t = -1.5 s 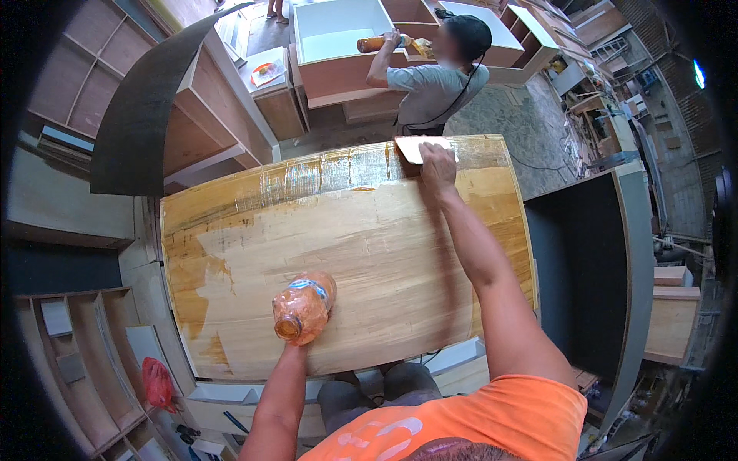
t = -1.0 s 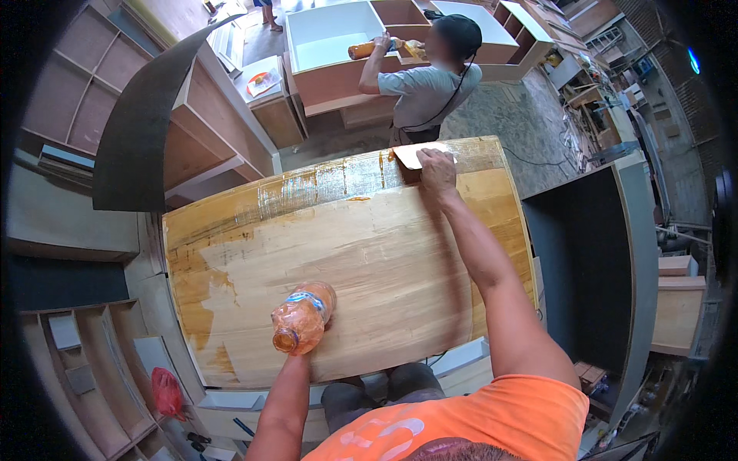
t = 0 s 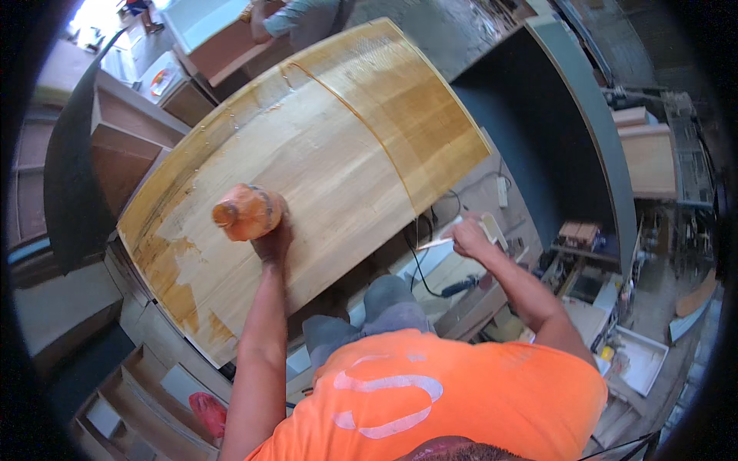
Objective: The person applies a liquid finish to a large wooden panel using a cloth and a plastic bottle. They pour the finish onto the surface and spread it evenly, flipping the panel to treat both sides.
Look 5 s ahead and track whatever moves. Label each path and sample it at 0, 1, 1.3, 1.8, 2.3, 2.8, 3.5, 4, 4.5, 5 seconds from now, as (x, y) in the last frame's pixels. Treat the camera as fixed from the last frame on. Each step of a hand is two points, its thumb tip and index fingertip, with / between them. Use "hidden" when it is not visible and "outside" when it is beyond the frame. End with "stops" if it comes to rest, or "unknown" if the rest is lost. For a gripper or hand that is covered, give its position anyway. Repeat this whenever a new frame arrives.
plastic bottle of amber liquid: (249, 213) (272, 228) (270, 230) (264, 233) (247, 234) (264, 246) (240, 249) (244, 230) (267, 213) (287, 236)
flat white spreader card: (437, 243) (290, 67) (289, 69) (360, 128) (395, 213) (264, 85) (270, 84) (373, 186) (339, 190) (240, 105)
left hand: (287, 215)/(273, 202) (246, 211)/(259, 206) (242, 213)/(255, 206) (272, 229)/(269, 214) (266, 229)/(255, 215) (234, 240)/(248, 224) (217, 234)/(234, 226) (274, 230)/(258, 215) (274, 227)/(252, 213) (278, 236)/(256, 224)
right hand: (457, 239)/(447, 238) (298, 69)/(294, 66) (295, 70)/(293, 70) (367, 131)/(370, 135) (412, 216)/(400, 211) (269, 87)/(269, 87) (276, 84)/(276, 86) (381, 189)/(385, 190) (362, 195)/(342, 184) (246, 105)/(246, 105)

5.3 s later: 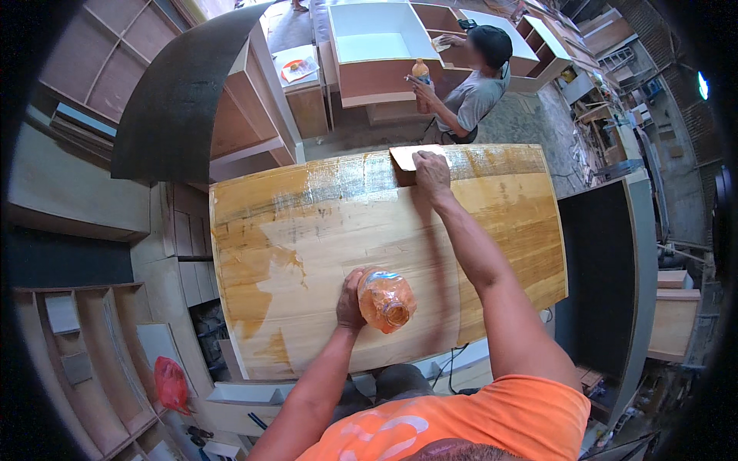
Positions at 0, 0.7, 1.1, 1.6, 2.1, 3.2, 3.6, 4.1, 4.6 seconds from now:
plastic bottle of amber liquid: (385, 300) (366, 281) (376, 267) (394, 288) (396, 299) (381, 281) (280, 329) (196, 410) (178, 396)
flat white spreader card: (413, 157) (446, 243) (445, 369) (392, 178) (391, 161) (426, 380) (393, 221) (359, 181) (381, 215)
left hand: (378, 294)/(364, 276) (381, 291)/(375, 273) (383, 284)/(370, 264) (386, 296)/(365, 274) (384, 298)/(365, 276) (392, 298)/(391, 279) (313, 339)/(291, 309) (217, 409)/(193, 403) (200, 396)/(177, 388)
right hand: (419, 161)/(418, 160) (457, 250)/(457, 252) (467, 373)/(459, 367) (410, 186)/(404, 181) (400, 169)/(396, 163) (446, 383)/(437, 376) (412, 231)/(403, 220) (370, 178)/(369, 177) (401, 227)/(401, 228)

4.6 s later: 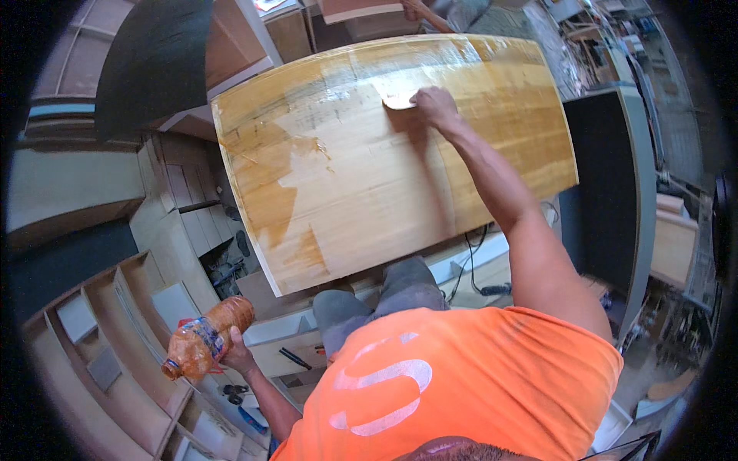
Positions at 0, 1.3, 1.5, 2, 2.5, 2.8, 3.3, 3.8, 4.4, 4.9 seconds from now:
plastic bottle of amber liquid: (208, 339) (213, 403) (273, 354) (422, 159) (438, 145) (478, 265) (334, 450) (261, 419) (259, 383) (275, 375)
flat white spreader card: (398, 97) (413, 206) (482, 204) (502, 227) (491, 196) (473, 163) (425, 166) (488, 164) (472, 156) (458, 150)
left hand: (232, 329)/(205, 331) (190, 290)/(158, 257) (193, 243)/(207, 181) (277, 106)/(312, 70) (265, 115)/(302, 60) (302, 213)/(310, 149) (321, 273)/(270, 238) (282, 367)/(279, 375) (268, 370)/(276, 384) (288, 358)/(287, 367)
right hand: (419, 107)/(419, 108) (419, 216)/(416, 208) (489, 214)/(484, 196) (510, 232)/(507, 221) (493, 200)/(488, 197) (481, 175)/(481, 168) (445, 166)/(435, 161) (458, 169)/(463, 163) (401, 178)/(412, 171) (471, 169)/(485, 163)

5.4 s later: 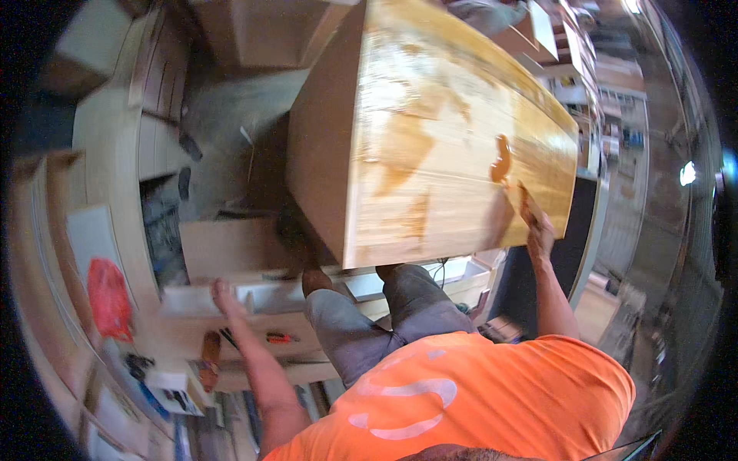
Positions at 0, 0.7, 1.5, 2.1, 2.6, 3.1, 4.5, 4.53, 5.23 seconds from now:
flat white spreader card: (528, 204) (498, 184) (501, 78) (499, 77) (496, 213) (511, 175) (485, 104) (486, 114) (494, 159)
left hand: (217, 282)/(217, 280) (278, 180)/(272, 183) (272, 186)/(265, 192) (272, 182)/(264, 189) (282, 173)/(274, 182) (285, 174)/(279, 180) (282, 184)/(278, 189) (283, 183)/(279, 187) (294, 179)/(293, 185)
right hand: (530, 214)/(531, 209) (508, 185)/(505, 185) (506, 84)/(503, 78) (505, 86)/(502, 87) (500, 222)/(499, 223) (524, 194)/(518, 178) (492, 116)/(489, 117) (493, 128)/(490, 129) (507, 180)/(501, 163)

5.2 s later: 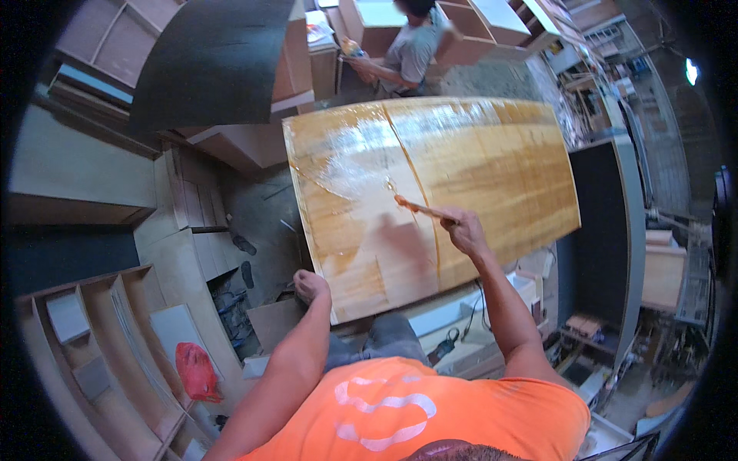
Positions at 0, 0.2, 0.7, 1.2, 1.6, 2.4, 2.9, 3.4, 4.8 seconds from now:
flat white spreader card: (424, 210) (392, 142) (379, 123) (403, 155) (444, 295) (366, 109) (358, 114) (397, 178) (337, 122)
right hand: (445, 221)/(432, 210) (411, 149)/(400, 139) (388, 125)/(384, 118) (415, 163)/(414, 165) (453, 306)/(448, 304) (370, 115)/(369, 114) (371, 118)/(368, 116) (410, 187)/(407, 186) (348, 125)/(347, 122)

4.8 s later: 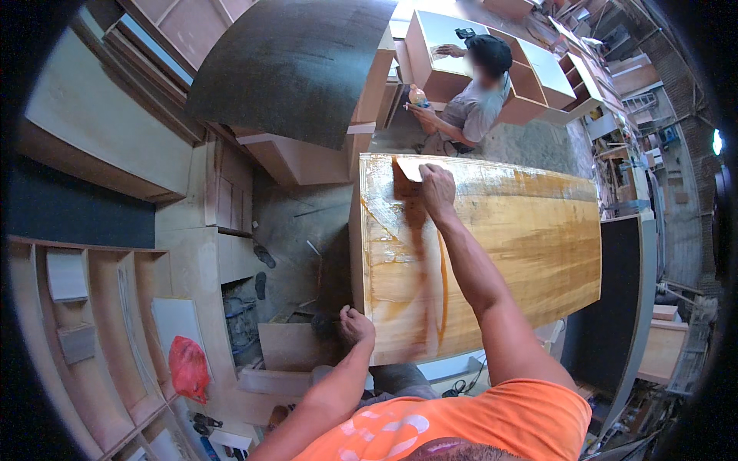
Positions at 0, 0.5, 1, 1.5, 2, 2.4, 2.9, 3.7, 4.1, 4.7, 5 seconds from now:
flat white spreader card: (414, 168) (420, 175) (446, 343) (436, 258) (398, 170) (402, 164) (422, 238) (437, 233) (392, 164) (393, 163) (396, 177)
left hand: (349, 309)/(347, 307) (344, 308)/(342, 307) (345, 304)/(347, 305) (351, 305)/(352, 306) (353, 309)/(352, 307) (354, 309)/(353, 307) (351, 306)/(353, 306) (272, 332)/(273, 331) (258, 412)/(264, 411) (253, 402)/(259, 401) (251, 401)/(258, 400)
right hand: (424, 174)/(423, 171) (428, 183)/(427, 185) (451, 354)/(449, 354) (455, 274)/(444, 260) (412, 178)/(407, 172) (415, 168)/(413, 169) (434, 248)/(432, 249) (450, 252)/(448, 245) (404, 173)/(400, 164) (405, 169)/(403, 167) (413, 190)/(410, 189)

